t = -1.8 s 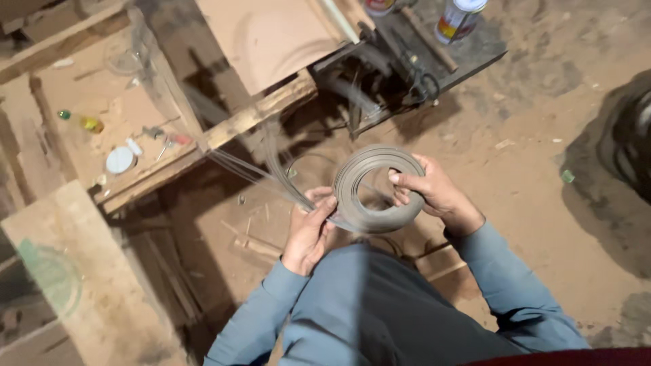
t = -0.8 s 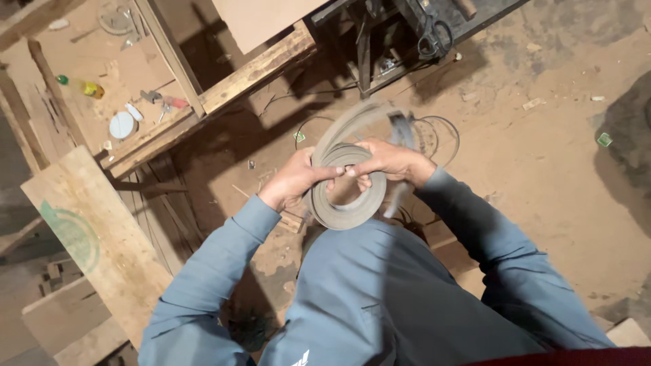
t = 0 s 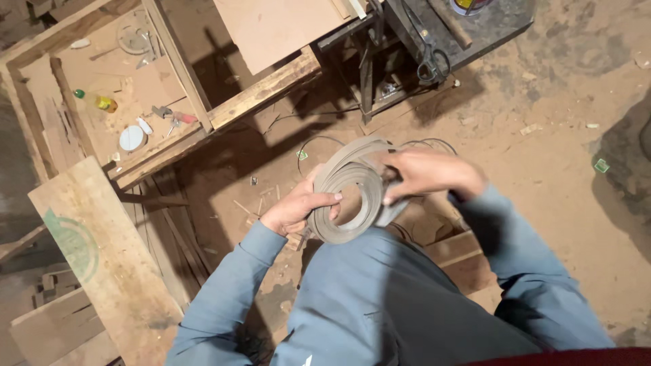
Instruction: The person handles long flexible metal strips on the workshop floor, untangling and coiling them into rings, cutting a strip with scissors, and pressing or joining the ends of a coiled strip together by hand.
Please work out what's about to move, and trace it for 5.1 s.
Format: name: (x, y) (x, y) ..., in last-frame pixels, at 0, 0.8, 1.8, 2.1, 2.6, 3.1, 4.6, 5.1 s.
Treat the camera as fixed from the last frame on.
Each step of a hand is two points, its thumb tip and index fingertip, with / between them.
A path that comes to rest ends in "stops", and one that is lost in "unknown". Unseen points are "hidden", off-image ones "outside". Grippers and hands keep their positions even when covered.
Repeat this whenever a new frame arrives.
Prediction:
tightly wound grey strip coil: (346, 200) (352, 134) (336, 133) (336, 159) (322, 116) (299, 32) (311, 18) (305, 20)
left hand: (341, 198)/(347, 170) (332, 135)/(321, 112) (329, 140)/(316, 130) (326, 164)/(318, 156) (318, 119)/(320, 118) (293, 16)/outside (296, 50)/(300, 15) (289, 51)/(291, 19)
right hand: (380, 201)/(368, 171) (371, 132)/(362, 102) (355, 133)/(361, 115) (352, 157)/(352, 143) (336, 109)/(324, 118) (284, 65)/(293, 50) (306, 58)/(317, 25) (300, 62)/(315, 25)

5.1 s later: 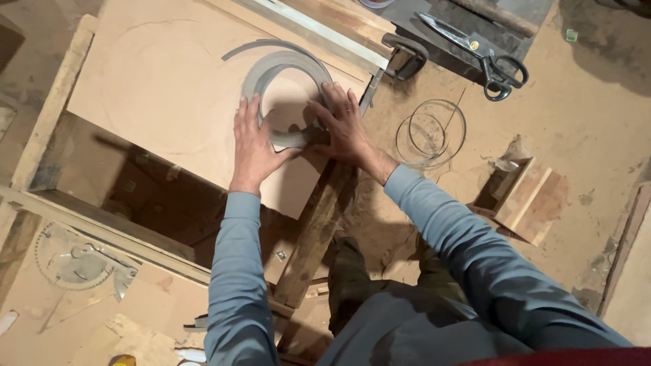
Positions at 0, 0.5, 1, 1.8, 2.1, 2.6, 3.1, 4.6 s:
tightly wound grey strip coil: (288, 99) (281, 103) (278, 115) stops
long loose grey strip: (430, 133) (430, 133) (430, 133) (430, 133) (430, 133) (430, 133) (408, 168) (545, 192)
left hand: (298, 152)/(276, 112) (304, 170)/(275, 123) (322, 187)/(293, 161) (395, 238)/(383, 236) (375, 237)/(362, 238) (358, 201)/(344, 198) (366, 189)/(361, 191) (468, 211)/(461, 200)
right hand: (311, 150)/(311, 102) (348, 191)/(357, 171) (442, 273)/(440, 267) (443, 251)/(444, 247) (461, 239)/(461, 238) (445, 231)/(446, 228) (432, 221)/(431, 217) (495, 216)/(492, 218)

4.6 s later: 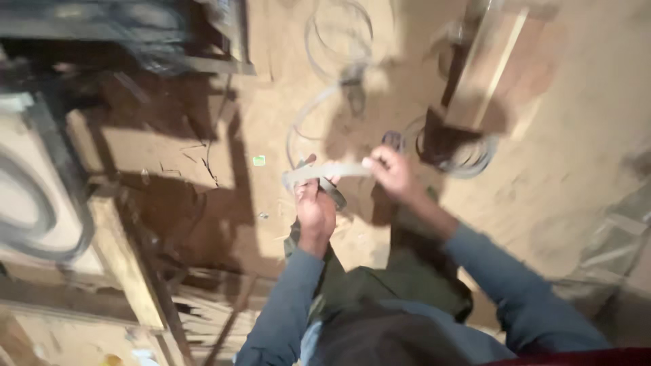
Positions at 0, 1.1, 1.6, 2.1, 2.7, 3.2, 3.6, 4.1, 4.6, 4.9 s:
long loose grey strip: (315, 168) outside outside outside outside outside outside outside outside outside
left hand: (312, 175)/(313, 158) outside outside outside outside outside outside outside/(233, 357) outside (252, 343)/(256, 335)
right hand: (364, 162)/(368, 162) (279, 364)/(296, 359) (253, 352)/(286, 338) outside (322, 320)/(347, 311) outside (389, 331)/(437, 319) outside outside outside

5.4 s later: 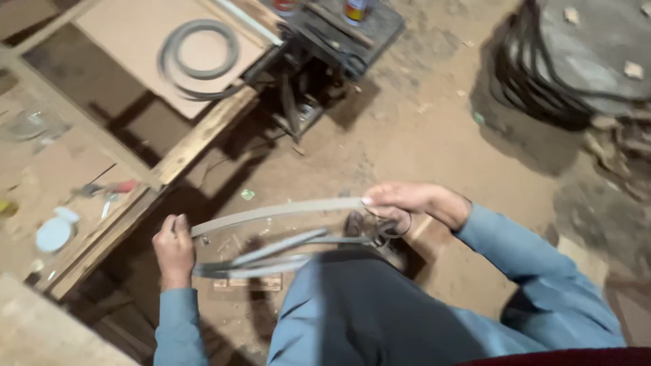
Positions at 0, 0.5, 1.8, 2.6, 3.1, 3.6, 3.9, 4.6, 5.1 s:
long loose grey strip: (275, 211) (255, 240) (278, 208) (279, 217) (283, 221) (293, 235) (276, 233) (291, 213) (321, 167)
left hand: (178, 215)/(183, 224) (298, 212)/(295, 220) (190, 190)/(197, 205) (184, 200)/(189, 215) (181, 216)/(184, 232) (260, 219)/(270, 213) (311, 206)/(312, 214) (338, 199)/(336, 200) (337, 155)/(340, 160)
right hand: (366, 200)/(383, 211) (307, 225)/(316, 238) (360, 208)/(372, 223) (359, 215)/(370, 228) (375, 210)/(394, 218) (332, 226)/(348, 233) (321, 224)/(337, 228) (346, 206)/(352, 212) (355, 132)/(361, 139)

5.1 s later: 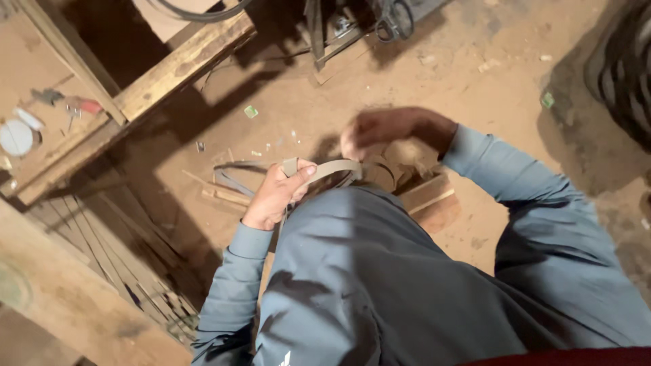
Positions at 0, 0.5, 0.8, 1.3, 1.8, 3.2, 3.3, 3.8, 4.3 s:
long loose grey strip: (290, 178) (294, 166) (279, 163) (266, 180) (274, 184) (281, 171) (280, 168) (285, 196) (280, 148)
large black-handled scissors: (391, 17) (384, 8) (385, 25) (365, 210) (338, 205) (349, 158) (373, 114) outside hidden
left hand: (312, 170)/(316, 174) (304, 158)/(308, 163) (290, 147)/(292, 152) (278, 125)/(278, 133) (295, 159)/(300, 163) (286, 160)/(293, 161) (280, 162)/(286, 162) (243, 177)/(250, 174) (228, 109)/(231, 106)
right hand: (350, 140)/(355, 148) (378, 17)/outside (379, 29)/(382, 24) (410, 236)/(375, 233) (376, 240)/(355, 237) (360, 189)/(366, 187) (372, 140)/(383, 143) (390, 6)/outside (390, 302)/(416, 296)

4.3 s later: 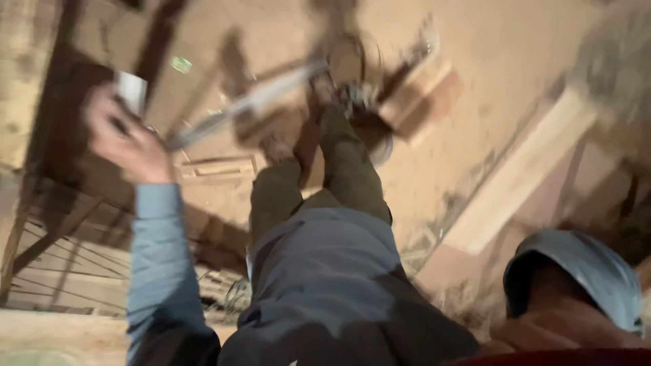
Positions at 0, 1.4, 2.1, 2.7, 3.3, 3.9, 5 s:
long loose grey strip: (219, 117) (247, 106) (261, 102) (301, 145) (300, 187) (299, 208) (280, 158)
taped grey strip ring: (371, 142) (367, 151) (365, 149) (452, 217) outside outside outside
left hand: (112, 97)/(116, 89) (312, 148)/(309, 149) (310, 153)/(314, 151) (396, 199)/(414, 177) (306, 21)/(316, 9) (420, 20)/outside (332, 110)/(313, 91)
right hand: outside/(499, 352) (378, 137)/(381, 129) (370, 142)/(370, 136) (427, 214)/(419, 186) outside outside outside

